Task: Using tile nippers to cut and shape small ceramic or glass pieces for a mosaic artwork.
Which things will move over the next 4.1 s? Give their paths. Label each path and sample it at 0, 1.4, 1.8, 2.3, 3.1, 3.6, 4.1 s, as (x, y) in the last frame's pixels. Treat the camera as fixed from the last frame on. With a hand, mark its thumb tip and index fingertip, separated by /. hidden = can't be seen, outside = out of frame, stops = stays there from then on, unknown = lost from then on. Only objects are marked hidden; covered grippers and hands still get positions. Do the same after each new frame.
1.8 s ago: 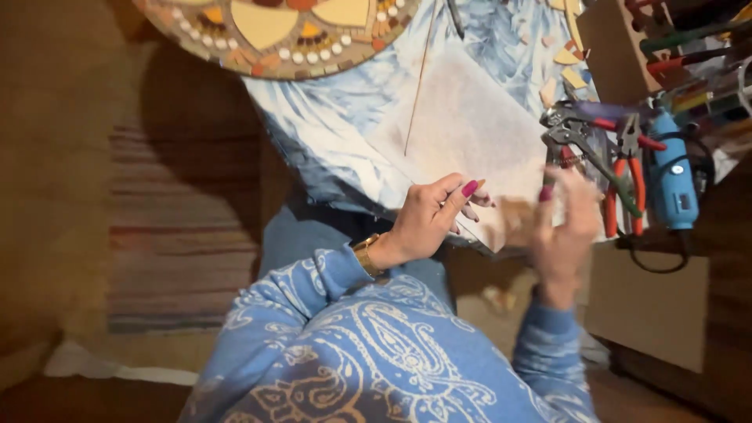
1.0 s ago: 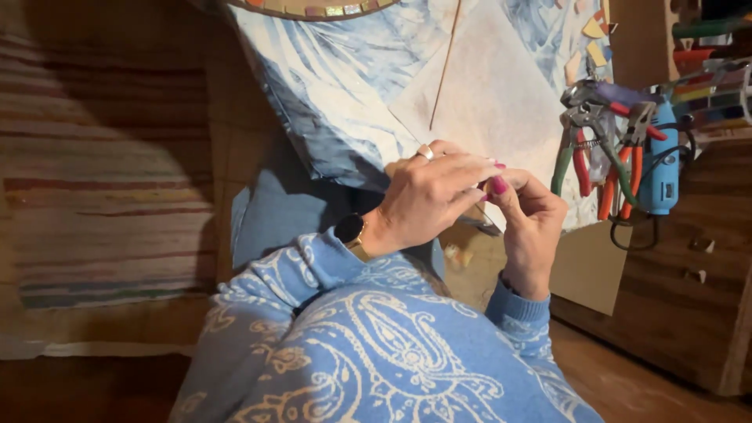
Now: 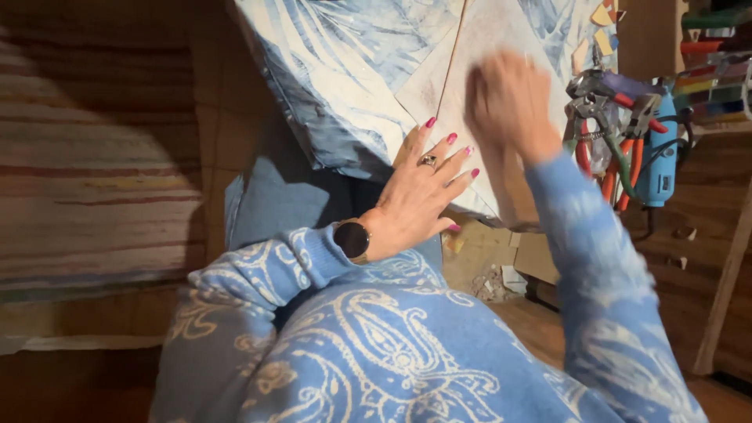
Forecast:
left hand: (451, 230)/(470, 169) (433, 226)/(463, 170) (457, 226)/(474, 163) (471, 212)/(490, 174) (448, 224)/(469, 161) (479, 219)/(520, 190) (487, 206)/(513, 188)
right hand: (482, 73)/(489, 78) (485, 90)/(496, 85) (521, 216)/(522, 214) (504, 205)/(513, 215) (499, 169)/(508, 169) (496, 209)/(496, 211) (493, 199)/(485, 206)

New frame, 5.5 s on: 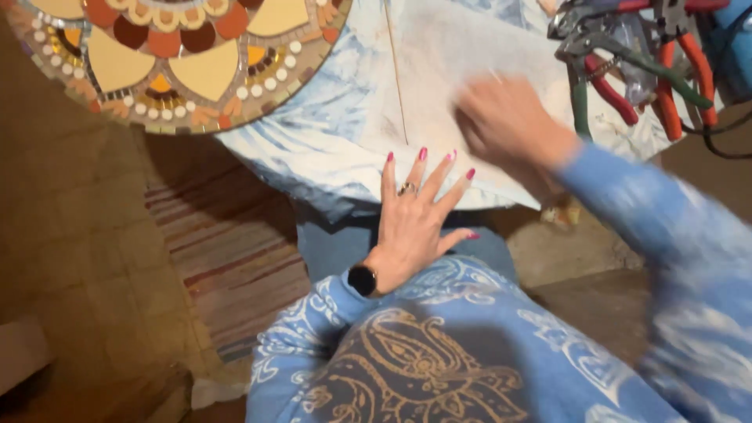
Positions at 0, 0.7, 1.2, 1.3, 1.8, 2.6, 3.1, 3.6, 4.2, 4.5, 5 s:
left hand: (470, 237)/(469, 175) (467, 236)/(469, 173) (468, 234)/(472, 172) (467, 234)/(470, 171) (465, 235)/(471, 176) (483, 219)/(493, 172) (474, 218)/(490, 179) (479, 214)/(484, 179) (472, 211)/(468, 173) (469, 222)/(459, 171) (468, 226)/(456, 171)
right hand: (462, 120)/(466, 116) (503, 160)/(507, 157) (456, 112)/(460, 106) (508, 161)/(511, 158) (464, 116)/(470, 111) (504, 186)/(501, 196) (494, 193)/(488, 189) (492, 192)/(490, 199) (501, 178)/(510, 185) (482, 154)/(490, 157) (530, 142)/(524, 135)

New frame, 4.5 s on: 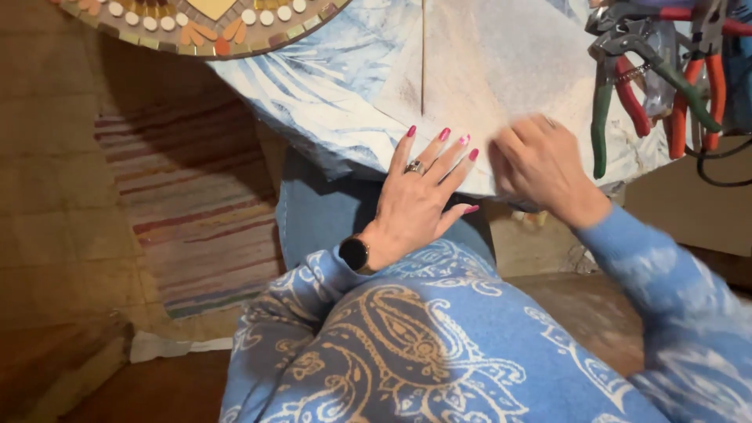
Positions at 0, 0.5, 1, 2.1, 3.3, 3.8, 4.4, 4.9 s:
small yellow petal-shaped tile piece: hidden hidden (488, 169) hidden hidden (503, 159) (486, 163) hidden
left hand: (466, 210)/(469, 156) (464, 213)/(466, 154) (476, 188)/(485, 147) (466, 210)/(472, 157) (458, 213)/(467, 156) (491, 178)/(511, 129) (479, 175)/(494, 143) (460, 193)/(471, 138)
right hand: (494, 143)/(502, 148) (540, 142)/(536, 134) (494, 174)/(489, 175) (520, 151)/(513, 143) (510, 143)/(510, 135) (516, 156)/(509, 163) (494, 163)/(483, 164) (503, 143)/(507, 138)

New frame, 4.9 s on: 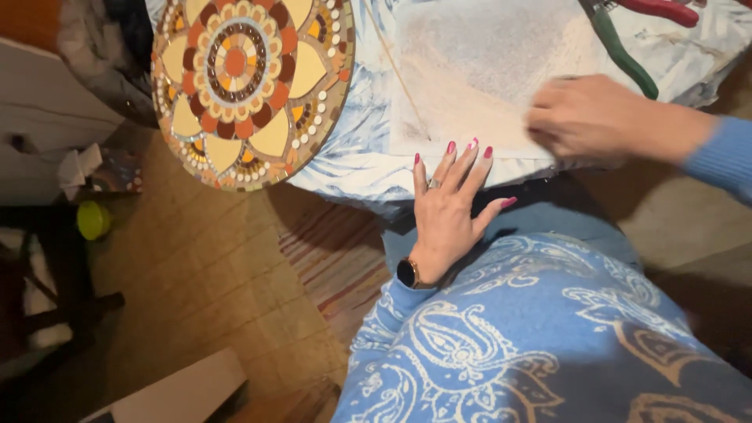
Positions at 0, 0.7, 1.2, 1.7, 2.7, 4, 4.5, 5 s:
left hand: (505, 200)/(487, 150) (508, 195)/(491, 145) (473, 170)/(461, 134) (470, 172)/(458, 148) (508, 194)/(492, 151) (517, 199)/(495, 148) (515, 199)/(490, 150) (513, 200)/(489, 152)
right hand: (535, 135)/(539, 129) (604, 122)/(596, 107) (495, 140)/(502, 139) (493, 147)/(492, 153) (447, 85)/(456, 80) (562, 133)/(583, 141) (530, 128)/(539, 123) (573, 115)/(568, 108)

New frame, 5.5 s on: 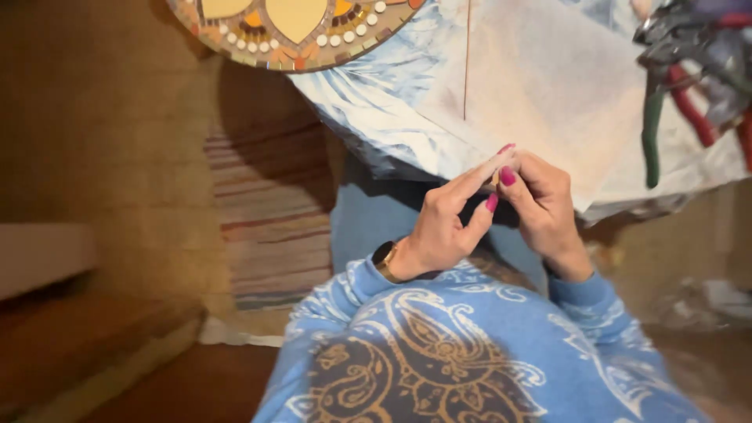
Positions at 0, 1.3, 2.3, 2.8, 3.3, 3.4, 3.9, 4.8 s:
small yellow petal-shaped tile piece: (495, 179) hidden (489, 185) (484, 186) (490, 189) (490, 190) (489, 195) (493, 200)
left hand: (492, 203)/(504, 154) (500, 216)/(511, 161) (481, 200)/(496, 156) (476, 200)/(490, 155) (484, 201)/(498, 163) (484, 200)/(492, 170) (480, 193)/(488, 175) (487, 215)/(494, 178)
right hand: (506, 171)/(496, 179) (505, 70)/(517, 66) (498, 183)/(491, 188) (497, 185)/(486, 188) (502, 179)/(487, 189) (504, 180)/(485, 186) (499, 194)/(491, 200) (506, 198)/(495, 203)

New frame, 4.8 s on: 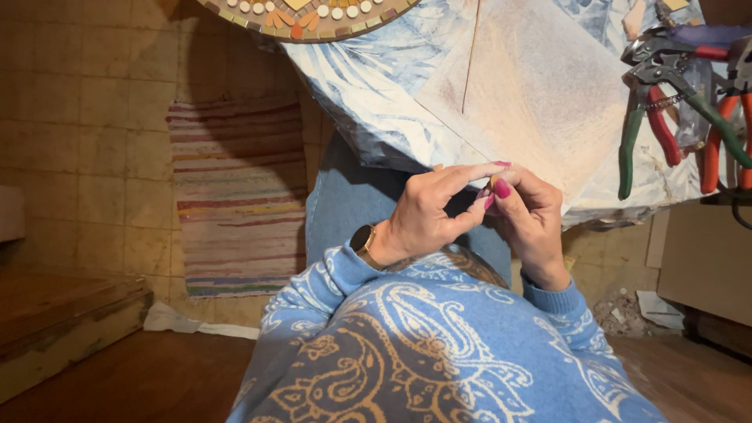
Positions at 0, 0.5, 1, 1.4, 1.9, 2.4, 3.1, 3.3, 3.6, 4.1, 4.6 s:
small yellow petal-shaped tile piece: (490, 186) (492, 187) (498, 191) (501, 197) (503, 194) hidden hidden hidden hidden (518, 155) (507, 158)
left hand: (483, 199)/(497, 162) (482, 201)/(499, 166) (484, 204)/(504, 171) (489, 201)/(505, 171) (488, 197)/(506, 164) (491, 204)/(507, 153) (487, 209)/(504, 153) (487, 212)/(507, 155) (492, 219)/(508, 153) (508, 178)/(537, 127) (498, 172)/(527, 129)
right hand: (501, 186)/(489, 190) (504, 188)/(490, 200) (509, 188)/(492, 192) (510, 191)/(491, 188) (513, 187)/(498, 194) (567, 154)/(577, 160) (560, 139)/(577, 145) (525, 40)/(543, 48) (580, 151)/(584, 148) (530, 149)/(516, 157) (519, 155)/(508, 158)

